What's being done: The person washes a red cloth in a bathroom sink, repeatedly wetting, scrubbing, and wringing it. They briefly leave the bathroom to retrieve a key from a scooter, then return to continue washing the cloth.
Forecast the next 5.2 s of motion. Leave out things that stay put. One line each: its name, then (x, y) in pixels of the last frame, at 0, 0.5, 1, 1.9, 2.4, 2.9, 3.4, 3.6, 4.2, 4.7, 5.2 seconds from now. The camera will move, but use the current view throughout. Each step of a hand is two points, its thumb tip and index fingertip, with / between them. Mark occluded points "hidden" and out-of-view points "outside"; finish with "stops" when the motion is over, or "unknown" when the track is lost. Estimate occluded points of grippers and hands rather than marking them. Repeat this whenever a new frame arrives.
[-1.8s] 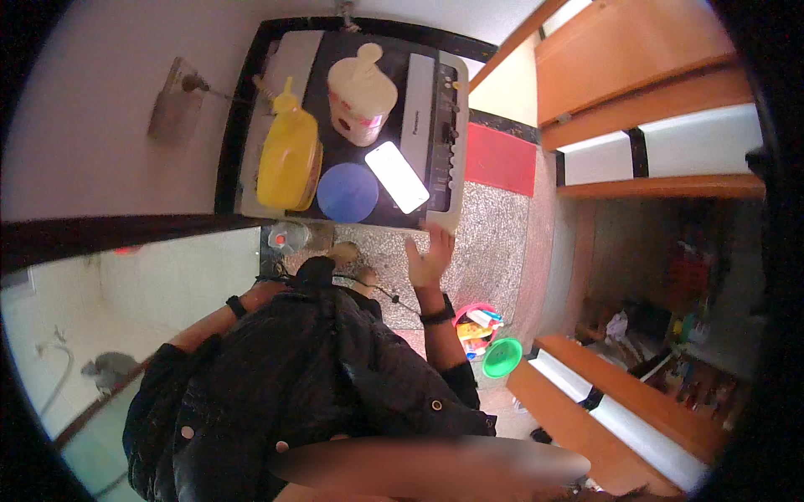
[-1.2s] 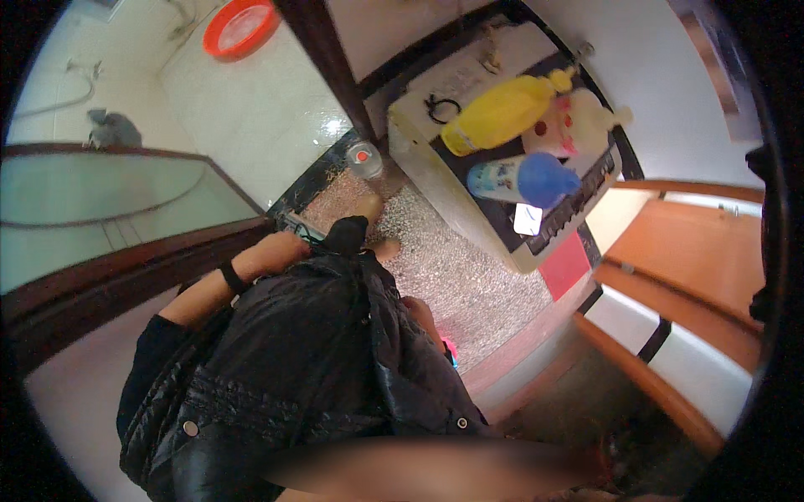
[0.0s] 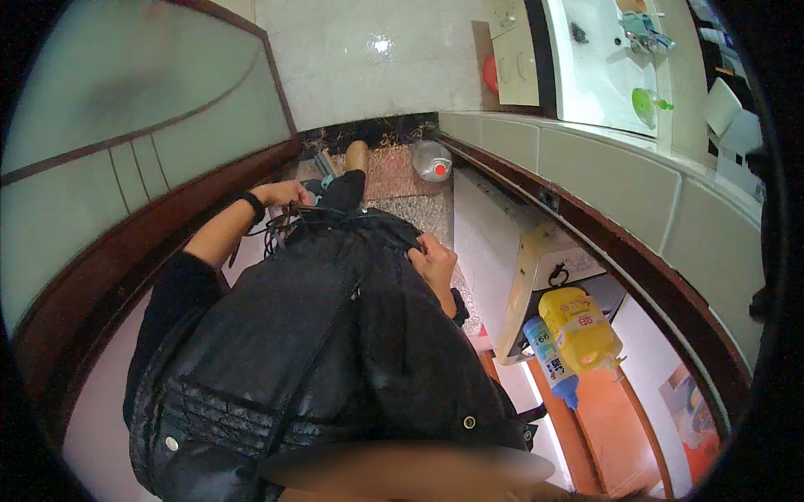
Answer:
left hand: (306, 208)/(304, 210) (340, 222)/(350, 235) (359, 244)/(366, 250) (368, 239)/(362, 234) (304, 264)/(316, 267) (314, 301)/(321, 302) (309, 309)/(315, 316) (302, 305)/(311, 305) (298, 328)/(320, 320) (322, 358)/(320, 334) (312, 342)/(303, 324)
right hand: (412, 247)/(418, 241) (433, 265)/(439, 258) (444, 277)/(448, 271) (453, 325)/(463, 320) (444, 298)/(452, 291) (459, 298)/(466, 291) (453, 304)/(461, 295) (448, 300)/(454, 292) (469, 300)/(473, 292) (455, 308)/(459, 298) (443, 318)/(447, 310)

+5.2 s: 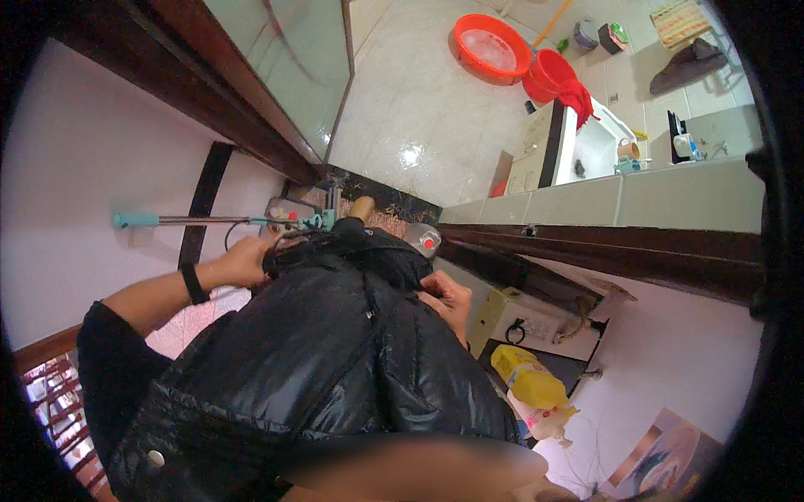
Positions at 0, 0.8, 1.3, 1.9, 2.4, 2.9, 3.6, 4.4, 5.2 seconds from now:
left hand: (271, 278)/(274, 258) (263, 301)/(258, 297) (273, 284)/(267, 266) (253, 315)/(266, 302) (267, 345)/(266, 328) (270, 352)/(267, 345) (235, 402)/(237, 398) (235, 403)/(235, 394) (239, 399)/(244, 381)
right hand: (420, 293)/(426, 287) (404, 287)/(410, 275) (402, 289)/(408, 276) (409, 285)/(413, 275) (403, 295)/(403, 290) (405, 310)/(407, 301) (297, 337)/(290, 326) (275, 352)/(275, 343) (316, 339)/(320, 334)

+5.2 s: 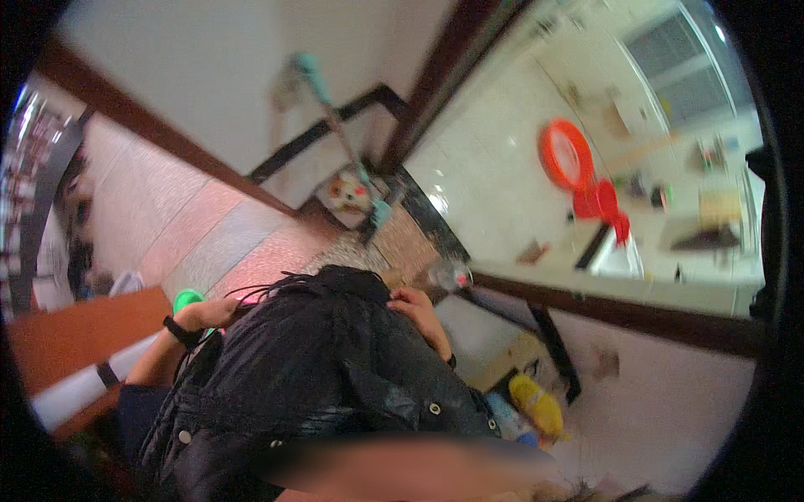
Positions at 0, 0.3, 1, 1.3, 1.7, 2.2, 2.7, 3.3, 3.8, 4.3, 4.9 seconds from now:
left hand: (250, 328)/(265, 311) (298, 306)/(303, 298) (418, 210)/(424, 193) (491, 137)/(495, 137) (546, 80)/(546, 83) (576, 137)/(573, 138) (610, 173)/(609, 174) (628, 193)/(628, 196) (611, 176)/(611, 178) (622, 201)/(621, 204) (627, 221)/(626, 223)
right hand: (390, 303)/(392, 300) (435, 309)/(435, 309) (492, 296)/(487, 298) (524, 256)/(521, 259) (561, 217)/(558, 220) (600, 225)/(598, 224) (612, 252)/(612, 257) (601, 239)/(604, 254) (571, 286)/(573, 303) (594, 282)/(594, 292) (600, 275)/(601, 284)

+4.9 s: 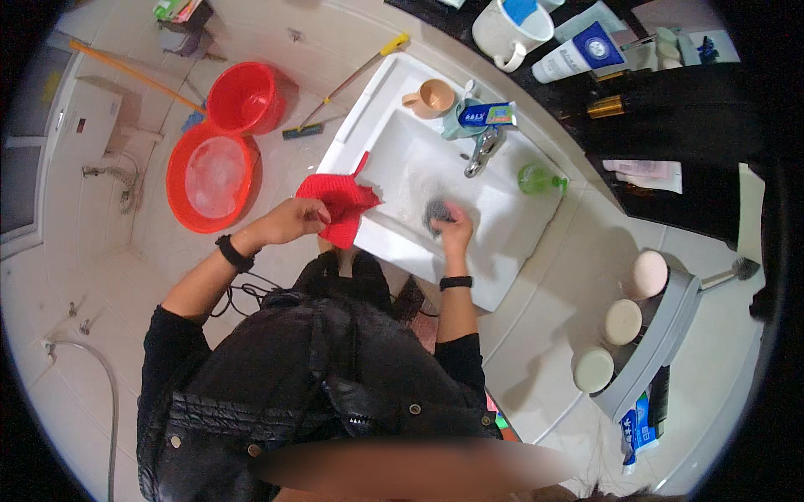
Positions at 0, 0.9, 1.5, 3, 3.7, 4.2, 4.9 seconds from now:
steel wool scrubber: (438, 215) (440, 325) (497, 402) hidden hidden hidden hidden
left hand: (322, 229)/(326, 223) (332, 237)/(339, 234) (386, 284)/(393, 280) (399, 316)/(398, 304) (312, 204)/(312, 192) (281, 184)/(283, 171) (291, 217)/(290, 212)
right hand: (436, 217)/(447, 199) (432, 327)/(448, 315) (500, 402)/(501, 400) (559, 368)/(565, 367) (445, 324)/(442, 320) (427, 246)/(425, 242) (441, 252)/(438, 249)

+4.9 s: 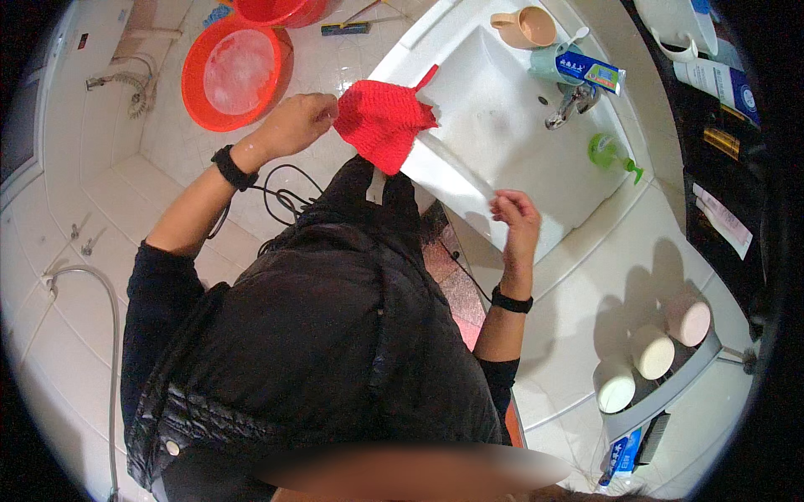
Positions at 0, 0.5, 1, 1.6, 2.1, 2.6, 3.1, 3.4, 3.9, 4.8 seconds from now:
red knitted cloth: (382, 122) (382, 122) (382, 122) (389, 124) (385, 126) (492, 129) (483, 126) (492, 140) (524, 146) (513, 163)
left hand: (327, 128)/(327, 122) (348, 217)/(349, 211) (375, 187)/(372, 183) (374, 112)/(382, 84) (376, 112)/(381, 97) (472, 121)/(462, 103) (461, 127)/(457, 122) (473, 132)/(464, 120) (514, 115)/(517, 143) (510, 173)/(509, 170)
right hand: (498, 202)/(494, 197) (429, 236)/(425, 237) (537, 167)/(529, 163) (584, 110)/(579, 97) (519, 150)/(514, 140) (509, 155)/(522, 148) (475, 145)/(498, 128) (485, 156)/(500, 134) (514, 157)/(544, 139) (513, 146)/(518, 142)

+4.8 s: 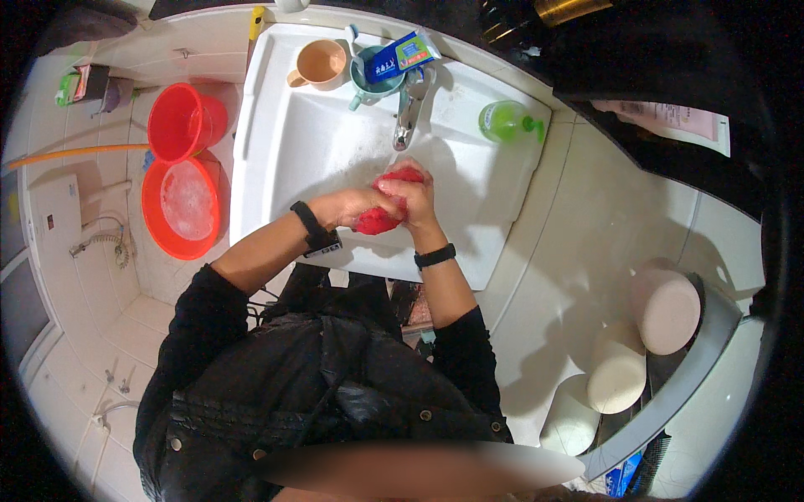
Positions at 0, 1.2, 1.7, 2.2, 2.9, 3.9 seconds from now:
red knitted cloth: (386, 205) (354, 160) (347, 159) (355, 163) (350, 177) (344, 197)
left hand: (400, 210)/(404, 205) (358, 143)/(377, 149) (351, 140)/(367, 146) (368, 164)/(364, 146) (362, 176)/(367, 166) (351, 172)/(376, 180)
right hand: (385, 185)/(391, 176) (346, 247)/(342, 223) (326, 251)/(313, 228) (316, 253)/(308, 248) (324, 242)/(319, 250) (359, 182)/(368, 169)

